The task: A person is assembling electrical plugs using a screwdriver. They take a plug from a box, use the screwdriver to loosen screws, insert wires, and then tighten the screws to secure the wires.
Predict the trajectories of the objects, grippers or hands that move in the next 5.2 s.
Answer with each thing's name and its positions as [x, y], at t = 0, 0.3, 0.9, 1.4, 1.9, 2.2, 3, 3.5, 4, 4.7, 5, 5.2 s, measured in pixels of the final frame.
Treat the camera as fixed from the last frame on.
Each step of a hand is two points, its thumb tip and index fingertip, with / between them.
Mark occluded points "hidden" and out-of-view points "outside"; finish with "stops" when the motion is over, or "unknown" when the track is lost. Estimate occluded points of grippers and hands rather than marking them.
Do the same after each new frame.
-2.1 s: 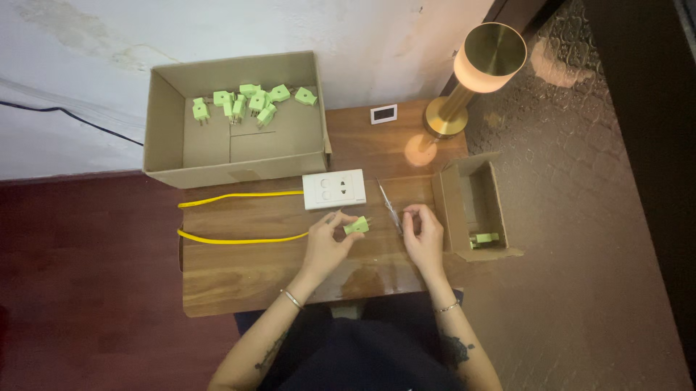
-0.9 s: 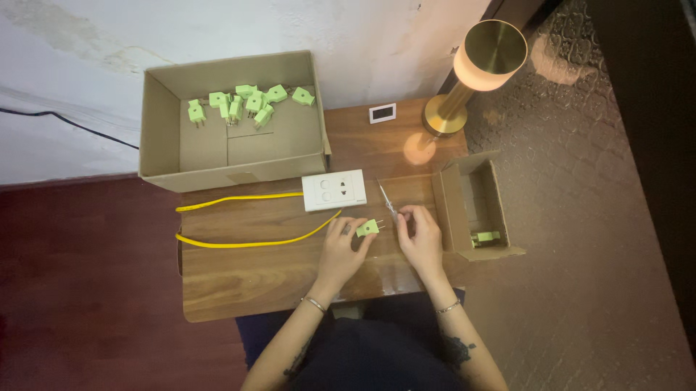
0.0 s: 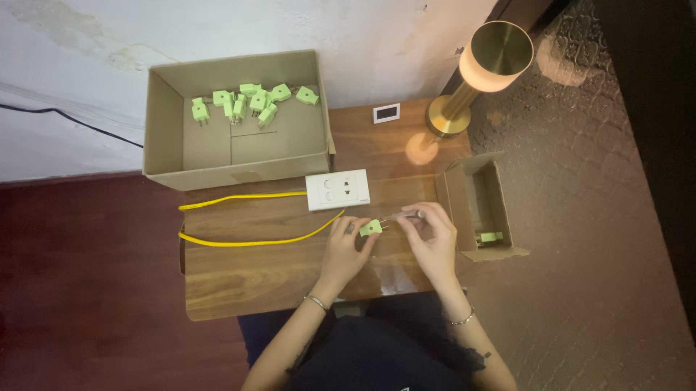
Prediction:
tester screwdriver: [405, 216] [394, 219] [389, 221] [385, 218] [376, 222] [385, 223] [385, 216] [380, 224] [374, 229] [377, 222] stops
right hand: [398, 218]/[402, 214] [389, 223]/[389, 218] [385, 226]/[382, 215] [369, 222]/[378, 214] [366, 229]/[365, 221] [386, 231]/[369, 209] [378, 221]/[387, 208] [376, 229]/[373, 223] [370, 241]/[360, 212] [378, 231]/[372, 204] [369, 231]/[373, 219] [377, 225]/[369, 220]

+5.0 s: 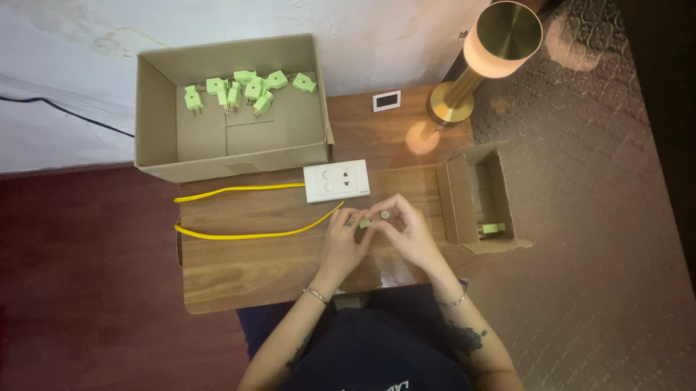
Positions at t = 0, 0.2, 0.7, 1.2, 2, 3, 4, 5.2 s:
left hand: [374, 228]/[368, 216] [374, 229]/[370, 216] [373, 230]/[369, 215] [375, 228]/[369, 215] [236, 384]/[234, 388] [239, 325]/[234, 325] [349, 271]/[350, 276] [372, 232]/[368, 216]

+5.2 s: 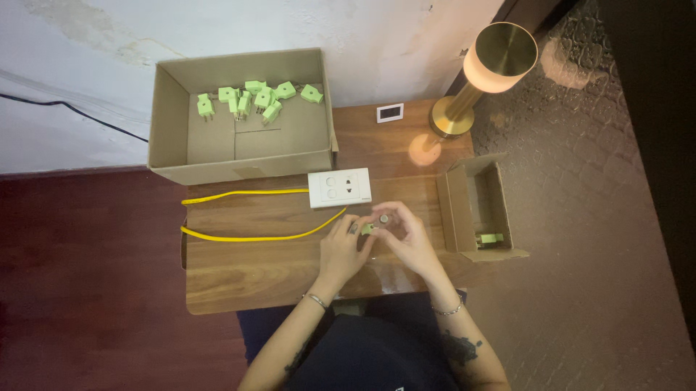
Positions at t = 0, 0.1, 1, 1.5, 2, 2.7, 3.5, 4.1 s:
right hand: [374, 230]/[375, 206] [372, 230]/[376, 214] [373, 225]/[377, 214] [374, 229]/[375, 205] [381, 223]/[371, 206] [385, 220]/[371, 209] [376, 228]/[370, 210] [379, 221]/[373, 208]

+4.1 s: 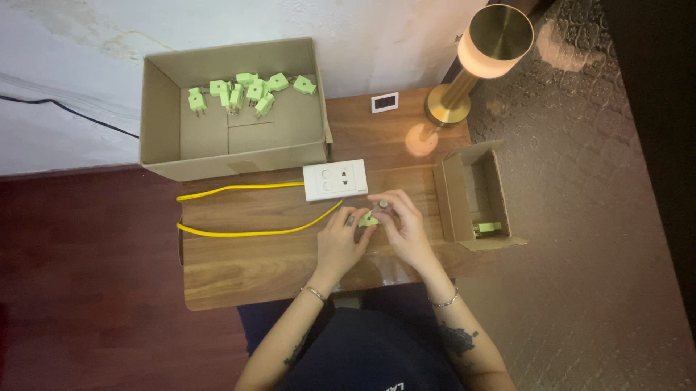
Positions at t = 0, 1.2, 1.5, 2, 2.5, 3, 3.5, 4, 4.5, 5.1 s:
tester screwdriver: [381, 207] [404, 188] stops
green plug cover: hidden hidden hidden hidden hidden hidden [373, 225] [379, 212] [375, 214] [384, 204]
left hand: [373, 229]/[366, 214] [372, 229]/[367, 213] [369, 228]/[363, 212] [367, 241]/[365, 225] stops
right hand: [375, 212]/[368, 199] [396, 215]/[391, 208] [388, 222]/[384, 210] [385, 222]/[381, 213] [377, 235]/[375, 220] [375, 239]/[374, 222] [379, 232]/[378, 216] [388, 219]/[384, 210] [388, 221]/[383, 219] [395, 217]/[391, 213]

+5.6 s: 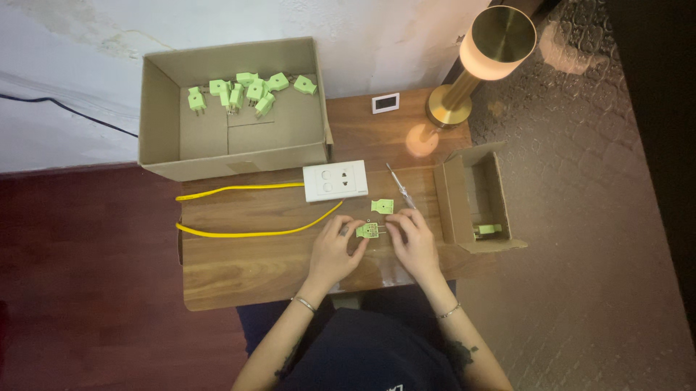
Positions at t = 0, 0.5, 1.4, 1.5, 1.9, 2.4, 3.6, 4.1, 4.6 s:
left hand: [366, 241]/[363, 226] [366, 242]/[364, 227] [366, 240]/[364, 226] [366, 240]/[364, 226] [366, 240]/[364, 226] [366, 241]/[364, 226] [353, 234]/[354, 220] [336, 219]/[336, 213] [349, 245]/[354, 242]
right hand: [390, 225]/[387, 220] [388, 228]/[385, 227] [396, 222]/[395, 221] [395, 224]/[394, 221] [382, 238]/[381, 233] [386, 231]/[384, 229] [377, 237]/[378, 225] stops

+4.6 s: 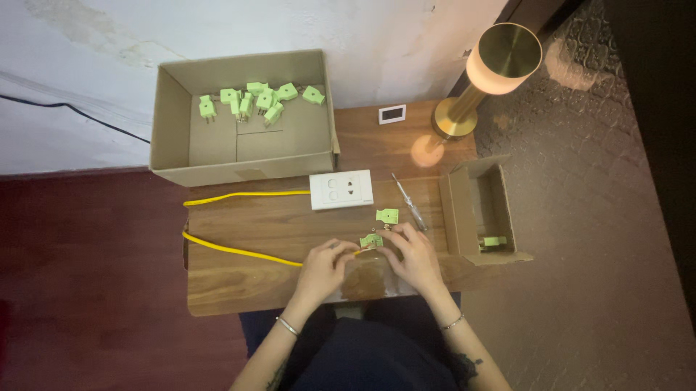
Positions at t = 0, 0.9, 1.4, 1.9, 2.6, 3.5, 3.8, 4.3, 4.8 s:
right hand: [379, 250]/[378, 235] [379, 251]/[379, 236] [379, 251]/[380, 235] [381, 248]/[384, 234] [394, 241]/[393, 239] [392, 248]/[385, 250] [388, 251]/[384, 248] [398, 235]/[395, 230] [396, 236]/[394, 234]

